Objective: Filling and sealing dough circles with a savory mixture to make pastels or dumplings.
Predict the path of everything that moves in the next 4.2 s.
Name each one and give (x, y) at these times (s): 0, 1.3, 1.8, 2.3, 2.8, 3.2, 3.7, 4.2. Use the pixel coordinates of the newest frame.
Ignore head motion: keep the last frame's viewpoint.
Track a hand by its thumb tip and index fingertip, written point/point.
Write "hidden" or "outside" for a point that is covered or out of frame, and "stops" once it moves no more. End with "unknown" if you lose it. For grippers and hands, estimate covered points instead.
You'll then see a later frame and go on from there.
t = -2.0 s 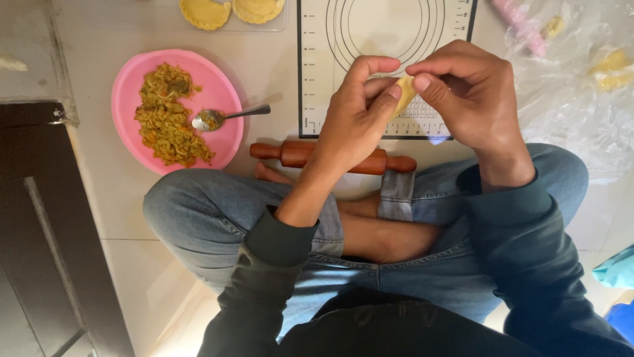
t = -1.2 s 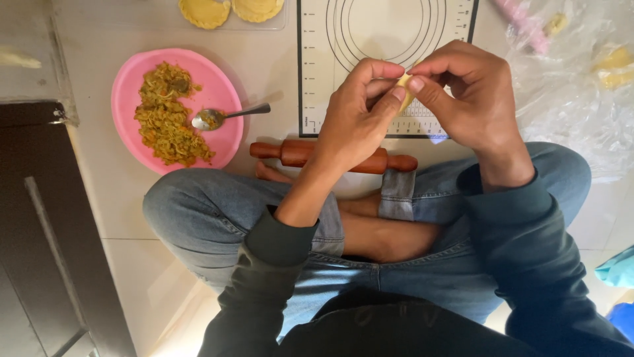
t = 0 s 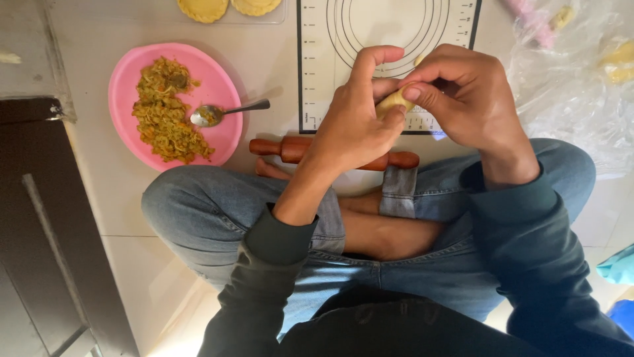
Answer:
yellow filled dough pastry: (395, 101) (405, 89) (400, 81) (404, 75) (396, 85) (401, 87) (400, 91) (403, 95)
left hand: (392, 116)/(397, 53) (412, 104)/(412, 70) (397, 82)/(397, 55) (392, 80)/(402, 50) (404, 85)/(402, 62) (416, 99)/(414, 80) (407, 97)/(411, 93) (414, 101)/(412, 99)
right hand: (405, 90)/(406, 88) (416, 90)/(419, 67) (423, 89)/(431, 52) (409, 100)/(417, 44) (421, 85)/(424, 57) (423, 82)/(429, 77) (424, 89)/(427, 82) (425, 89)/(424, 82)

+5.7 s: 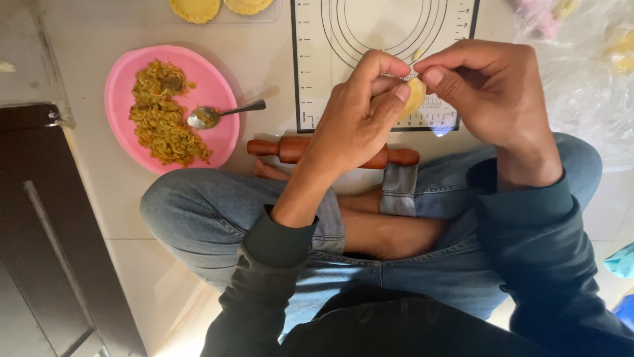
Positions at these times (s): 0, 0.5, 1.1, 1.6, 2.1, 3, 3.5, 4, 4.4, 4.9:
yellow filled dough pastry: (409, 96) (405, 97) (402, 98) (400, 99) (402, 98) (402, 90) (404, 89) (395, 96) (397, 89) (393, 93)
left hand: (403, 93)/(402, 76) (403, 95)/(401, 95) (401, 93)/(401, 93) (408, 94)/(404, 94) (408, 95)/(400, 95) (403, 94)/(402, 85) (405, 88)/(405, 82) (406, 97)/(405, 95) (401, 87)/(399, 85) (403, 88)/(401, 90)
right hand: (429, 77)/(423, 71) (417, 88)/(423, 85) (416, 89)/(417, 70) (415, 96)/(413, 82) (416, 86)/(417, 88) (420, 82)/(423, 83) (419, 86)/(425, 85) (415, 91)/(414, 68) (430, 71)/(431, 67) (414, 90)/(411, 76)

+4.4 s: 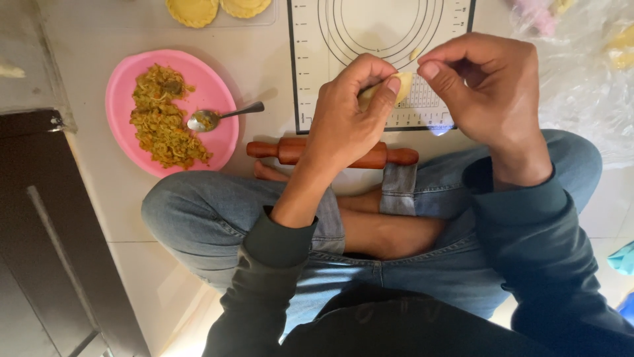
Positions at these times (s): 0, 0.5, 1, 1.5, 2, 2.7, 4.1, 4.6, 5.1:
yellow filled dough pastry: (392, 88) (389, 92) (390, 95) (388, 92) (387, 96) (385, 92) (385, 84) (391, 102) (393, 87)
left hand: (395, 86)/(394, 84) (397, 87)/(396, 90) (403, 102)/(401, 95) (399, 91)/(397, 93) (400, 96)/(397, 96) (396, 93)/(396, 93) (382, 74)/(388, 68) (408, 94)/(408, 98) (400, 86)/(402, 73)
right hand: (425, 70)/(426, 65) (409, 89)/(406, 75) (415, 80)/(415, 75) (410, 87)/(412, 78) (410, 87)/(411, 78) (411, 82)/(415, 73) (426, 80)/(411, 57) (404, 84)/(411, 81) (412, 88)/(413, 80)

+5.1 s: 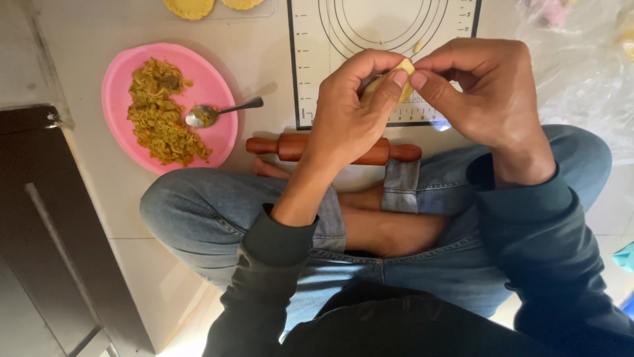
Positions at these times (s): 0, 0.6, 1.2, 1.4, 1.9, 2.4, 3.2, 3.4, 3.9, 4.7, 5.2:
yellow filled dough pastry: (396, 81) (398, 84) (381, 79) (381, 78) (396, 82) (403, 83) (386, 86) (380, 79) (393, 80) (394, 81) (397, 86)
left hand: (404, 80)/(407, 67) (407, 84)/(400, 89) (379, 62)/(384, 61) (376, 64)/(381, 53) (390, 72)/(399, 61) (403, 87)/(406, 57) (387, 75)/(391, 67) (379, 68)/(384, 56) (386, 72)/(389, 54) (397, 83)/(389, 46) (402, 89)/(405, 65)
right hand: (416, 82)/(418, 73) (419, 82)/(420, 72) (407, 91)/(387, 54) (403, 96)/(387, 49) (424, 68)/(419, 66) (420, 74)/(422, 69) (414, 87)/(400, 66) (407, 99)/(386, 56) (423, 72)/(418, 61) (411, 80)/(413, 71) (416, 79)/(416, 74)

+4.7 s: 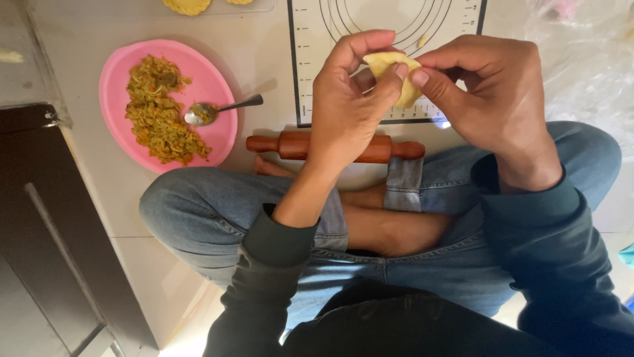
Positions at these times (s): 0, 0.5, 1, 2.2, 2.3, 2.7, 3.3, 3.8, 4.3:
yellow filled dough pastry: (397, 77) (400, 82) (390, 81) (394, 79) (393, 79) (395, 81) (373, 76) (376, 74) (390, 73)
left hand: (401, 78)/(392, 41) (406, 85)/(409, 60) (400, 80)/(404, 68) (397, 76)/(396, 52) (399, 77)/(398, 53) (406, 82)/(405, 63) (392, 79)/(370, 32) (402, 77)/(373, 25) (408, 91)/(372, 19)
right hand: (415, 76)/(417, 66) (420, 74)/(420, 70) (421, 73)/(416, 65) (416, 75)/(416, 69) (414, 74)/(417, 72) (420, 80)/(420, 75) (409, 80)/(404, 66) (413, 77)/(414, 72) (421, 78)/(436, 53)

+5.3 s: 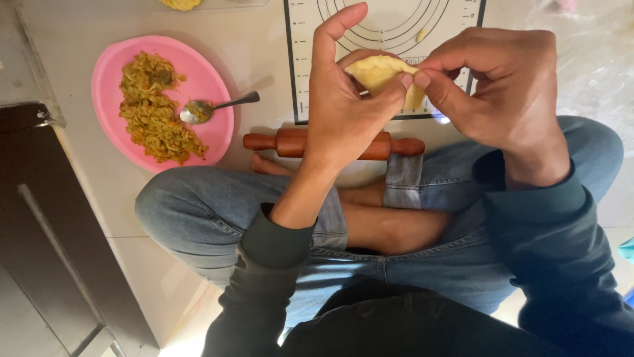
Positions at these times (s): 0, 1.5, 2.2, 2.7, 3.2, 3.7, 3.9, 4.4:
yellow filled dough pastry: (385, 78) (387, 70) (399, 94) (403, 105) (399, 110) (388, 91) stops
left hand: (408, 89)/(361, 12) (401, 81)/(354, 12) (407, 104)/(412, 73) (413, 104)/(412, 98) (408, 110)/(411, 104) (414, 89)/(407, 86) (409, 93)/(410, 83) (415, 93)/(413, 85)
right hand: (420, 78)/(425, 71) (418, 69)/(422, 59) (431, 88)/(422, 79) (431, 99)/(428, 89) (424, 105)/(425, 95) (420, 86)/(419, 75) (421, 87)/(425, 78) (424, 87)/(429, 80)

